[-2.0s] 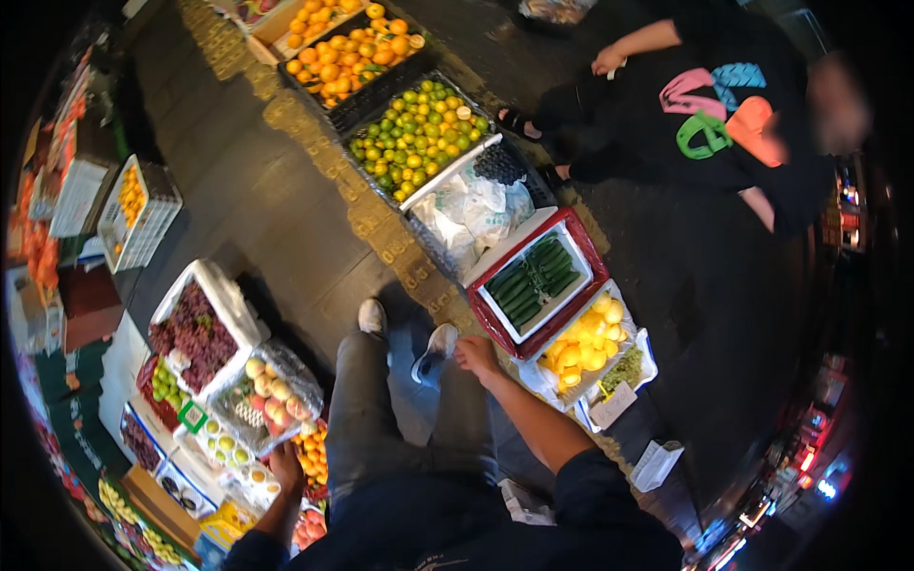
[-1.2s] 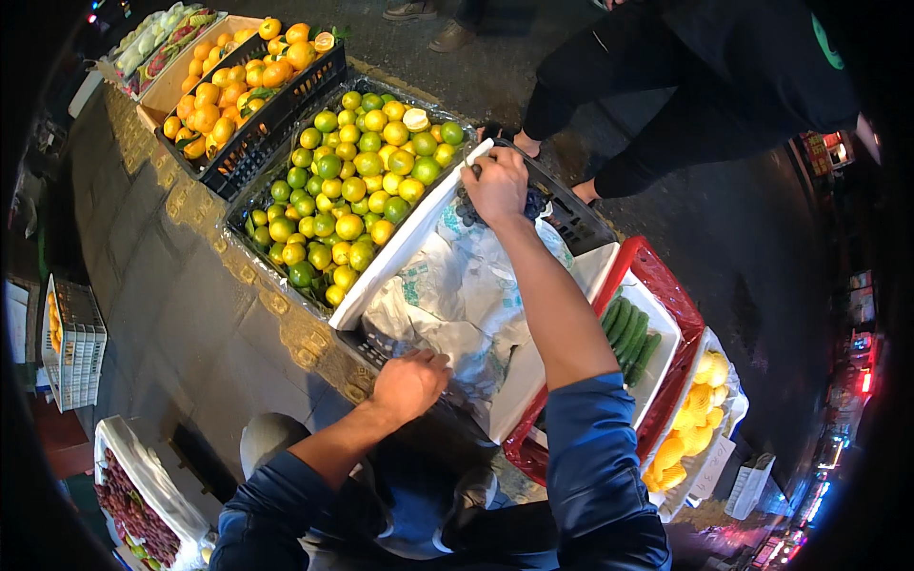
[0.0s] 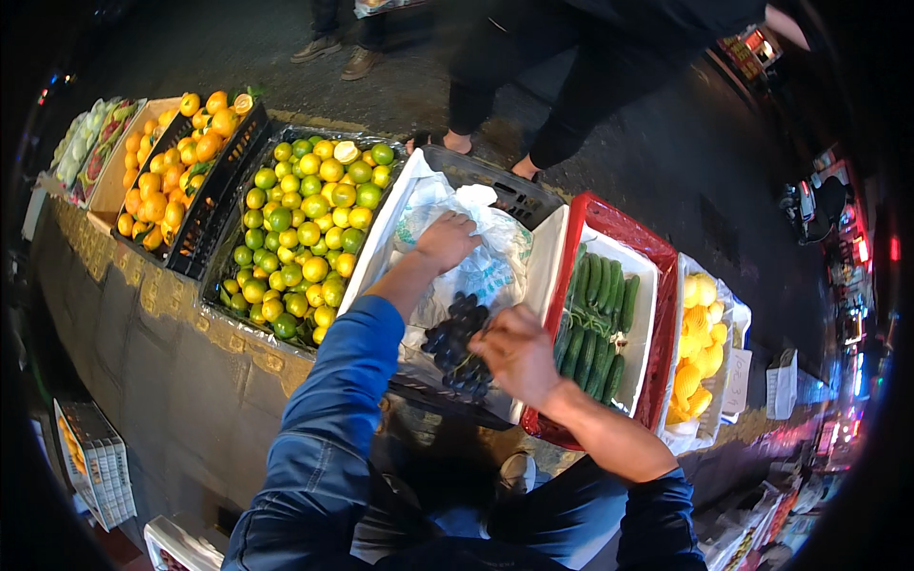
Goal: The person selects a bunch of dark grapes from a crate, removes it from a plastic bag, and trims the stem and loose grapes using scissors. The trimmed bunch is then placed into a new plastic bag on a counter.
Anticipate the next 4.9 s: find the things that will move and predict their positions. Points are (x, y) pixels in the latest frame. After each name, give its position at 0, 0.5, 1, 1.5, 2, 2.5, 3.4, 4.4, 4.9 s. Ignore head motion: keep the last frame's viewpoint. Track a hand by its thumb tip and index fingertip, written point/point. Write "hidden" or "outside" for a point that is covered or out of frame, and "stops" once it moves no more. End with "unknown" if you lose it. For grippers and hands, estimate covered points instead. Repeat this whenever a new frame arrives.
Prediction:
small dark grape bunch: (460, 343) (418, 357) stops
dark grape bunch with long green stem: hidden hidden hidden hidden hidden (467, 195) (468, 278) (529, 178) (537, 166)
white grape bag: (457, 228) (450, 233) (438, 227) (437, 233) (447, 235) (456, 282) (458, 364) (501, 275) (487, 249)
left hand: (464, 251)/(469, 244) (419, 252)/(413, 252) (432, 246)/(426, 254) (408, 230)/(415, 248) (411, 241)/(440, 236) (423, 255)/(460, 250) (431, 275)/(472, 275) (441, 312)/(447, 283) (406, 274)/(402, 249)
right hand: (476, 348)/(478, 345) (424, 377)/(434, 375) (474, 248)/(485, 239) (468, 241)/(470, 240) (448, 314)/(440, 303) (444, 383)/(430, 362) (519, 310)/(526, 296) (589, 151)/(596, 168) (577, 105)/(586, 125)

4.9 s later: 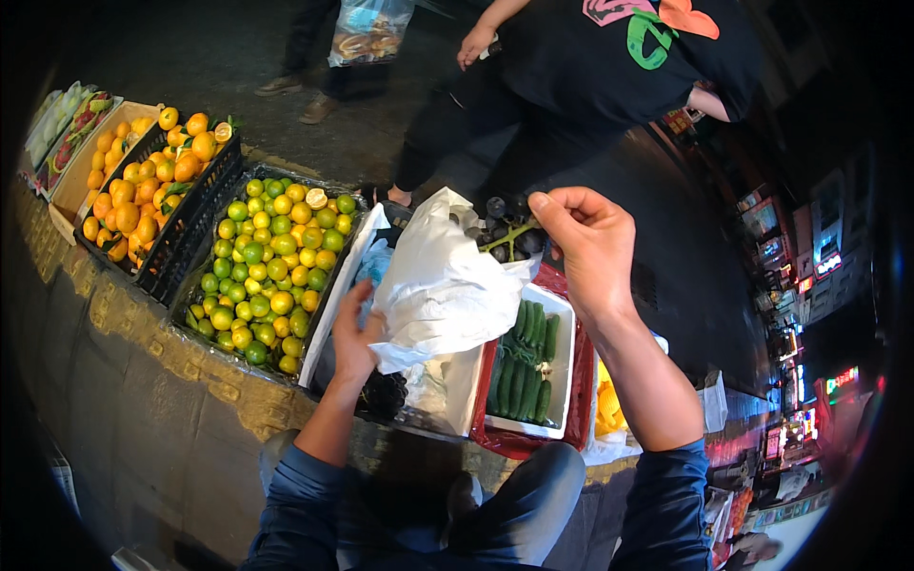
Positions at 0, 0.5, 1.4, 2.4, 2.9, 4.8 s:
dark grape bunch with long green stem: (503, 233) (502, 240) (540, 213) (575, 195) (548, 194) (284, 255)
white grape bag: (443, 290) (445, 303) (451, 277) (465, 301) (462, 275) (280, 299)
left hand: (377, 308)/(373, 288) (434, 398)/(450, 383) (368, 336)/(378, 325) (368, 324)/(368, 318) (398, 322)/(395, 315) (252, 288)/(240, 274)
right hand: (532, 197)/(535, 208) (532, 192)/(537, 205) (626, 133)/(625, 139) (666, 126)/(656, 126) (659, 117)/(645, 116) (320, 209)/(321, 211)

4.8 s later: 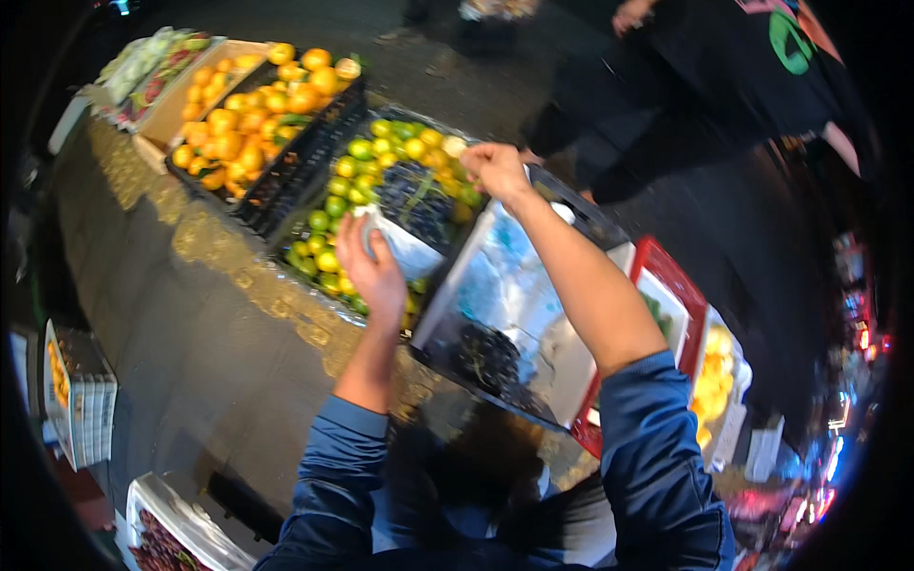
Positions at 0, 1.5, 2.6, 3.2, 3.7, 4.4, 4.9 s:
small dark grape bunch: (486, 357) (486, 357) (479, 355) (590, 250) (582, 270) (588, 282) (588, 282)
white grape bag with green print: hidden (484, 294) (484, 294) (484, 294) (484, 294) (473, 302) (461, 294)
left hand: (375, 231)/(363, 215) (466, 277)/(467, 268) (488, 326)/(486, 319) (451, 330)/(455, 326) (459, 342)/(462, 340) (478, 366)/(466, 363) (456, 316)/(432, 301)
right hand: (459, 158)/(459, 160) (475, 302)/(472, 285) (496, 347)/(496, 343) (611, 240)/(611, 237) (593, 263)/(604, 243) (480, 333)/(488, 330) (470, 266)/(474, 260)

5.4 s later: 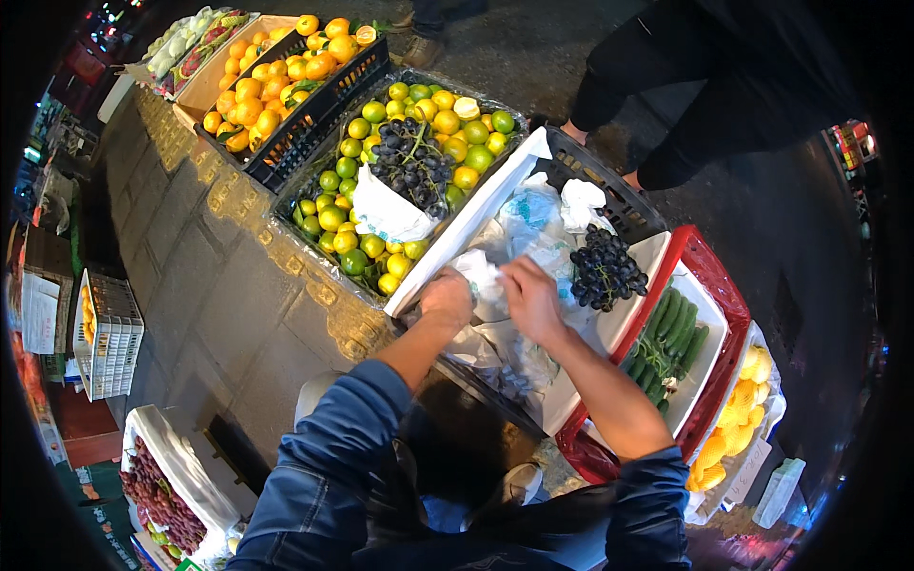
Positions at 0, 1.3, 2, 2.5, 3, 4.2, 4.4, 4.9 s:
white grape bag with green print: (483, 285) (527, 317) (528, 343) (521, 325) (534, 320) (473, 225) (476, 226) (459, 225)
bagged dark grape bunch: hidden hidden hidden hidden hidden hidden (471, 251) (453, 230)
left hand: (463, 299)/(437, 271) (536, 375)/(533, 347) (517, 287)/(530, 300) (505, 311)/(502, 307) (493, 270)/(515, 285) (488, 254)/(505, 237) (480, 243)/(496, 225) (469, 217)/(483, 197)
right hand: (503, 279)/(502, 273) (561, 316)/(553, 293) (540, 358)/(532, 338) (516, 361)/(544, 313) (536, 311)/(534, 300) (530, 295)/(549, 283) (549, 275)/(556, 274) (537, 260)/(562, 243)

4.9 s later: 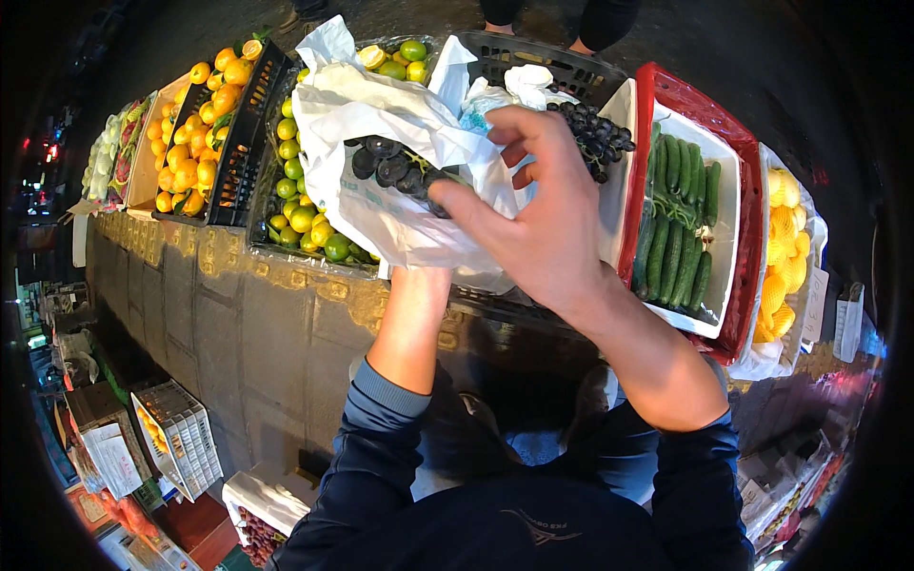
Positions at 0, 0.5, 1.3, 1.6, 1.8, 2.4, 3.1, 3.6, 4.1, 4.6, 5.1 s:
small dark grape bunch: (593, 136) (593, 136) (593, 136) (593, 136) (593, 136) (556, 101) (503, 87) (491, 100) (481, 79) stops
white grape bag with green print: (400, 164) (419, 157) hidden hidden hidden hidden hidden hidden hidden (340, 189) (332, 193)
bagged dark grape bunch: (400, 171) hidden hidden hidden hidden hidden hidden hidden hidden (374, 224) (363, 219)
right hand: (477, 156)/(494, 127) (522, 114)/(526, 112) (535, 250)/(542, 227) (558, 188)/(581, 195) (584, 173)/(609, 171) (586, 72)/(588, 77) (535, 57)/(533, 65) (525, 69)/(527, 67) (507, 44)/(504, 41) (507, 44)/(512, 35) (532, 150)/(560, 135)

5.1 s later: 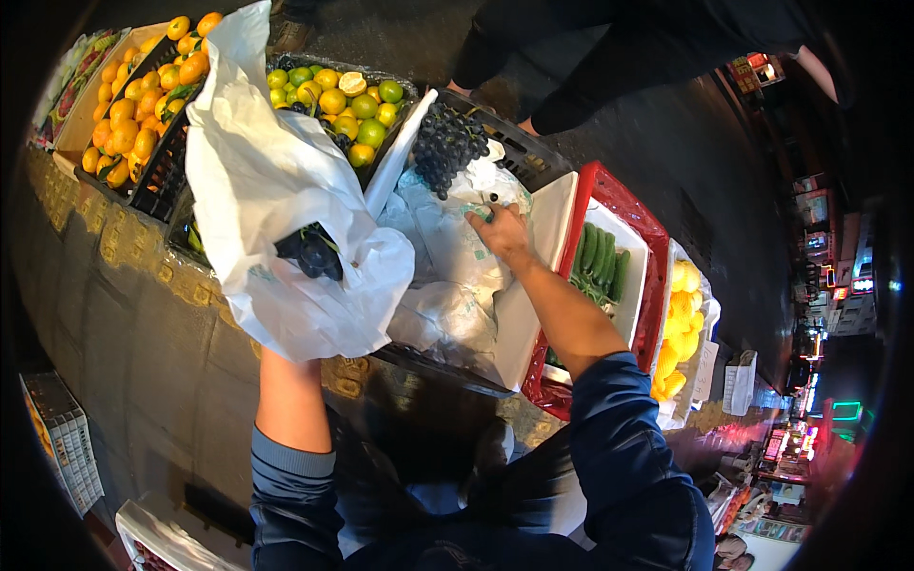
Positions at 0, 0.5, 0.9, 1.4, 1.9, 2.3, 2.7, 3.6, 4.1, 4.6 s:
white grape bag with green print: (286, 214) (280, 206) (264, 195) (275, 187) (272, 191) (261, 189) (254, 192) (322, 214) (431, 235) (475, 259)
bagged dark grape bunch: (310, 251) (292, 237) (266, 228) (273, 220) (280, 227) (269, 218) (259, 216) (330, 241) hidden hidden
white grape bag with green print: (457, 236) (457, 236) (481, 239) (483, 243) (515, 251) (473, 242) (465, 239) (496, 227) (520, 218) (553, 182)
large dark grape bunch: hidden hidden hidden (491, 277) (491, 277) (491, 277) (494, 267) (499, 231) (592, 218) (666, 212)
left hand: (265, 236)/(309, 205) (262, 211)/(311, 181) (268, 189)/(322, 164) (278, 180)/(337, 161) (289, 179)/(343, 161) (282, 180)/(325, 157) (280, 181)/(322, 163) (281, 219)/(325, 190) (369, 207)/(421, 202) (419, 224)/(443, 233)
right hand: (466, 216)/(492, 207) (465, 271)/(478, 274) (451, 253)/(462, 247) (427, 283)/(431, 282) (451, 225)/(449, 246) (502, 254)/(495, 250) (492, 275)/(489, 281) (520, 214)/(528, 220) (627, 201)/(630, 200) (714, 190)/(715, 196)

